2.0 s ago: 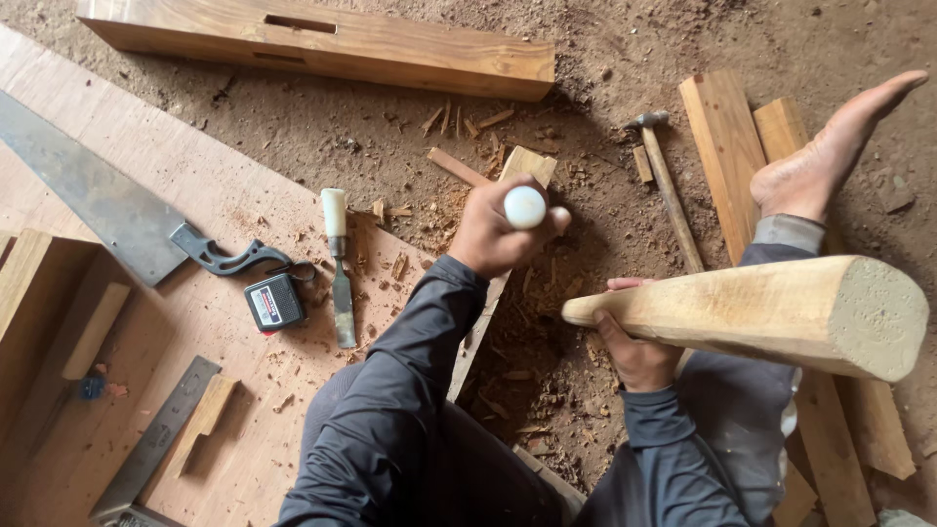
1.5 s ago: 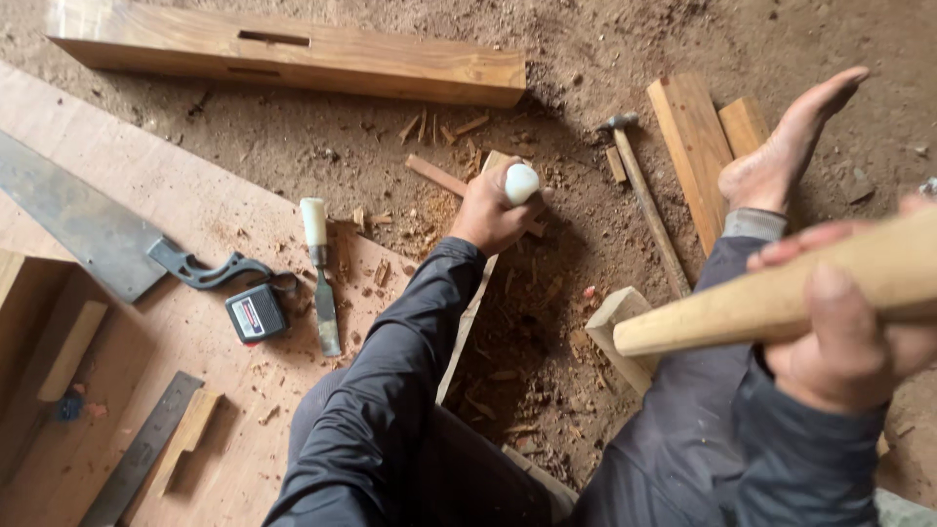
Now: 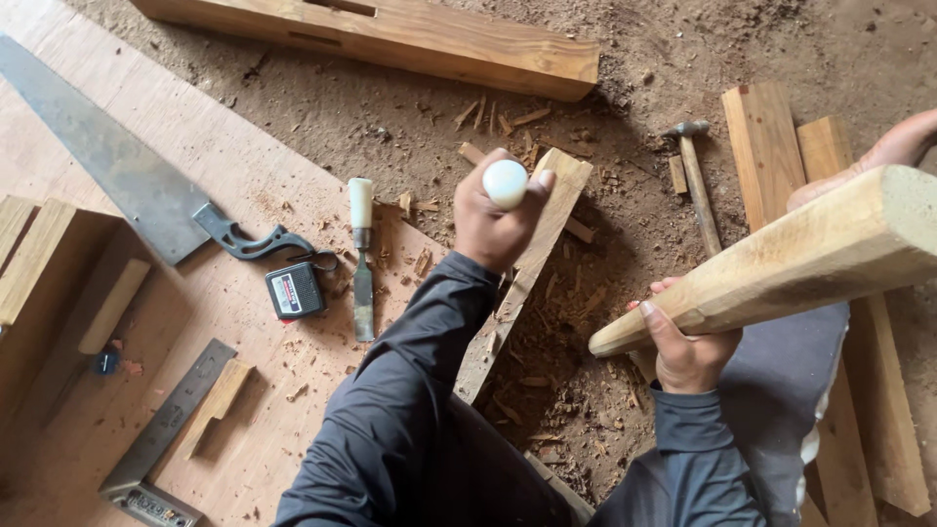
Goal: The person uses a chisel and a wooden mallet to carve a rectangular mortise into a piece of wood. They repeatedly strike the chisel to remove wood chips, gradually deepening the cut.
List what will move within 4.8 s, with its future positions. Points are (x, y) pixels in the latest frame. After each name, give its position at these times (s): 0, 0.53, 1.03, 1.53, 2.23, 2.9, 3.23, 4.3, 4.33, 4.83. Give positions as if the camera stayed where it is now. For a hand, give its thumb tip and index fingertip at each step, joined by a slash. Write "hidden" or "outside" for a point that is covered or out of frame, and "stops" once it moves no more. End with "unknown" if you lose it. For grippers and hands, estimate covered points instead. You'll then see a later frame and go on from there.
narrow chisel with white handle: (505, 184) (569, 178) (561, 168) (551, 173) (542, 180) (534, 169) (553, 183) (461, 243) (456, 242) (460, 255)
club-shaped wooden mallet: (783, 266) (797, 266) (668, 186) (658, 201) (629, 203) (732, 265) (734, 240) (755, 232) stops
left hand: (548, 177)/(528, 193) (595, 186)/(579, 172) (581, 185)/(564, 164) (565, 198)/(559, 171) (562, 185)/(542, 170) (550, 173)/(538, 168) (578, 184)/(569, 159) (506, 228)/(483, 238) (506, 231)/(483, 241) (508, 236)/(491, 243)
right hand: (652, 305)/(685, 278) (657, 323)/(686, 289) (719, 276)/(727, 190) (690, 293)/(712, 194) (672, 274)/(679, 184) (621, 305)/(645, 284) (622, 291)/(655, 270) (624, 286)/(654, 261) stops

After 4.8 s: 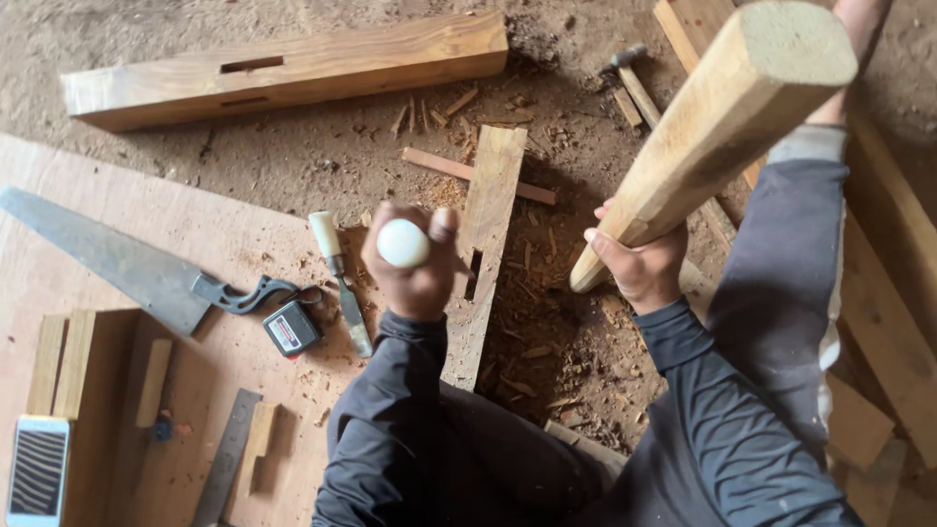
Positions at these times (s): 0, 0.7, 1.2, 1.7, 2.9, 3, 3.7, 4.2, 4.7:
narrow chisel with white handle: (404, 244) (475, 250) (461, 255) (450, 271) (480, 286) (471, 263) (419, 238) (467, 261) (460, 281)
club-shaped wooden mallet: (710, 139) (751, 146) (595, 218) (592, 173) (631, 226) (631, 225) (657, 202) (618, 211) (538, 314)
left hand: (444, 214)/(433, 225) (512, 238)/(489, 247) (496, 243)/(477, 249) (474, 258)/(445, 225) (485, 290)/(466, 302) (493, 242)/(473, 260) (462, 217)/(443, 233) (509, 250)/(489, 254) (491, 287)/(484, 273)
right hand: (594, 233)/(618, 200) (609, 270)/(626, 236) (655, 329)/(682, 243) (624, 298)/(654, 239) (582, 265)/(609, 236) (584, 273)/(615, 234) (580, 260)/(599, 233) (579, 276)/(624, 213) (605, 364)/(638, 291)

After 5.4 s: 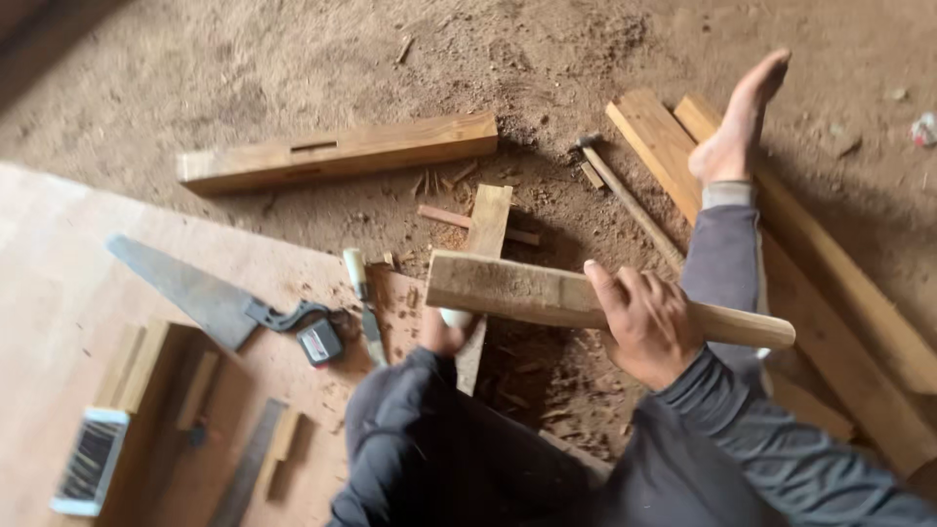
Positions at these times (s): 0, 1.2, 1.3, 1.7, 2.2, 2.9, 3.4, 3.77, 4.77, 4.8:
narrow chisel with white handle: (457, 316) (402, 215) (402, 210) (423, 219) (418, 252) (463, 192) (480, 177) (415, 223) (474, 221) (480, 235)
club-shaped wooden mallet: (586, 299) (633, 233) (633, 240) (635, 234) (617, 243) (587, 259) (594, 252) (603, 248) stops
left hand: (473, 293)/(473, 274) (434, 199)/(423, 202) (425, 191)/(420, 194) (449, 200)/(441, 214) (451, 231)/(442, 234) (484, 192)/(474, 188) (491, 185)/(490, 177) (448, 194)/(438, 202) (495, 213)/(487, 217) (497, 214)/(490, 218)
right hand: (609, 310)/(589, 251) (569, 271)/(580, 249) (564, 272)/(577, 247) (562, 272)/(579, 244) (558, 274)/(574, 246) (548, 288)/(550, 270) (549, 282)/(561, 264) stops

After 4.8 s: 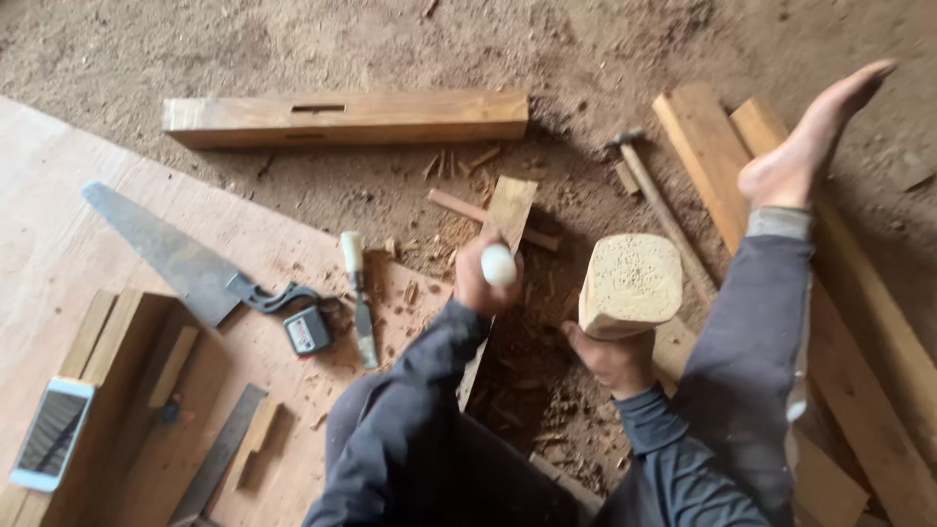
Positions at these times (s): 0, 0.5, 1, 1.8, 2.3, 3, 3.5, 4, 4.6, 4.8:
narrow chisel with white handle: (498, 265) (503, 183) (467, 197) (522, 270) (509, 217) (495, 268) (515, 202) (545, 181) (464, 212) (499, 235)
club-shaped wooden mallet: (627, 291) (639, 283) (637, 286) (658, 298) (664, 301) (665, 297) (677, 313) (678, 298) (723, 305) (728, 296)
left hand: (521, 244)/(512, 248) (508, 206)/(506, 199) (500, 195)/(485, 187) (536, 262)/(523, 262) (523, 212)/(520, 210) (518, 252)/(503, 258) (529, 223)/(528, 219) (561, 211)/(548, 203) (495, 199)/(479, 213) (531, 231)/(515, 241)
right hand: (568, 323)/(583, 303) (571, 323)/(592, 299) (570, 326)/(593, 306) (576, 328)/(593, 309) (580, 329)/(597, 302) (581, 330)/(601, 305) (583, 342)/(601, 319) (593, 333)/(600, 313) (601, 333)/(642, 285) (606, 327)/(645, 281)

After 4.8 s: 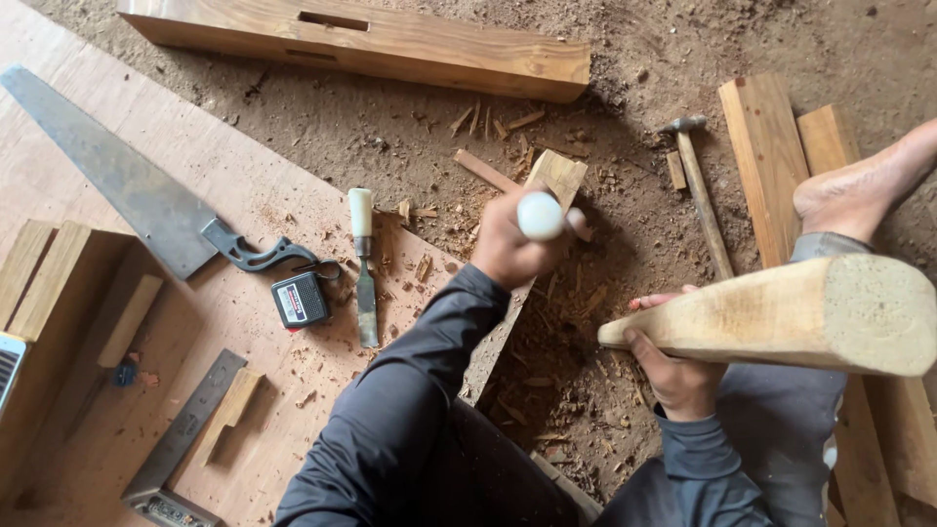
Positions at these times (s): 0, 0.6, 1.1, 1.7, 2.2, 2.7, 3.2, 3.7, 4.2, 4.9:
narrow chisel with white handle: (539, 217) (580, 215) (569, 183) (565, 190) (571, 221) (546, 199) (584, 234) (574, 214) (561, 209) (566, 243)
club-shaped wooden mallet: (776, 318) (743, 310) (754, 309) (730, 317) (750, 334) (743, 329) (734, 308) (710, 316) (715, 319) (707, 325)
left hand: (578, 218)/(555, 226) (589, 243)/(583, 209) (580, 209)/(573, 186) (574, 207)/(565, 189) (584, 238)/(585, 224) (575, 215)/(566, 211) (583, 244)/(589, 223) (578, 227)/(580, 201) (577, 231)/(575, 219) (577, 255)/(576, 233)
right hand: (633, 329)/(684, 287) (615, 336)/(641, 305) (617, 336)/(638, 313) (612, 340)/(647, 304) (614, 341)/(655, 302) (616, 339)/(660, 297) (613, 333)/(646, 307) (605, 340)/(626, 318) (612, 344)/(636, 318) (604, 342)/(627, 317)

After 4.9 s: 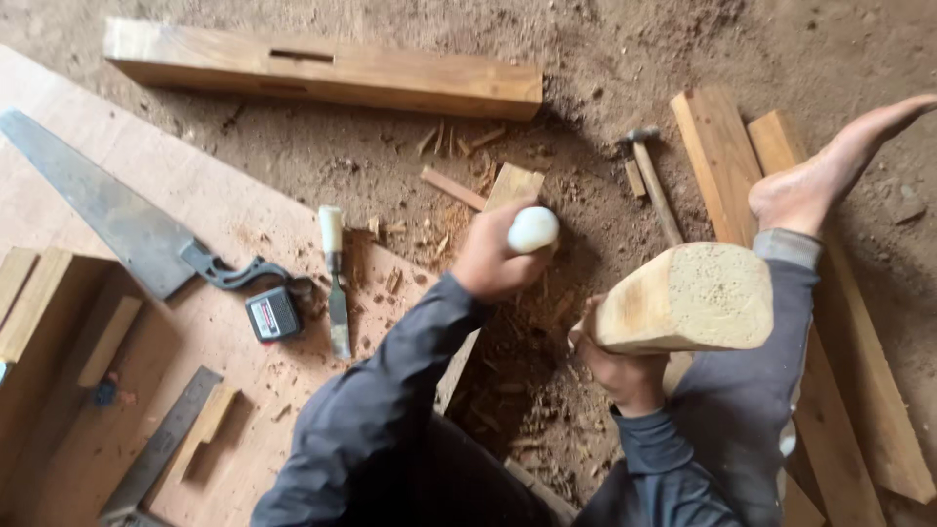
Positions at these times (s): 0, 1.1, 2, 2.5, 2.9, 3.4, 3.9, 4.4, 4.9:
narrow chisel with white handle: (533, 230) (541, 209) (538, 195) (541, 205) (528, 199) (542, 185) (545, 196) (500, 187) (543, 178)
club-shaped wooden mallet: (671, 303) (718, 306) (722, 173) (741, 283) (733, 283) (754, 151) (771, 147) (754, 306) (749, 277)
left hand: (544, 241)/(542, 219) (547, 231)/(548, 206) (545, 223)/(545, 202) (539, 229)/(543, 200) (539, 215)/(535, 198) (544, 215)/(544, 198) (557, 216)/(554, 209) (527, 194)/(521, 182) (549, 207)/(551, 185)
right hand: (573, 326)/(595, 300) (590, 321)/(620, 284) (663, 263)/(698, 226) (632, 315)/(685, 252) (602, 313)/(656, 264) (655, 224)/(676, 215) (694, 225)/(742, 189) (619, 298)/(680, 249) (625, 288)/(683, 241)

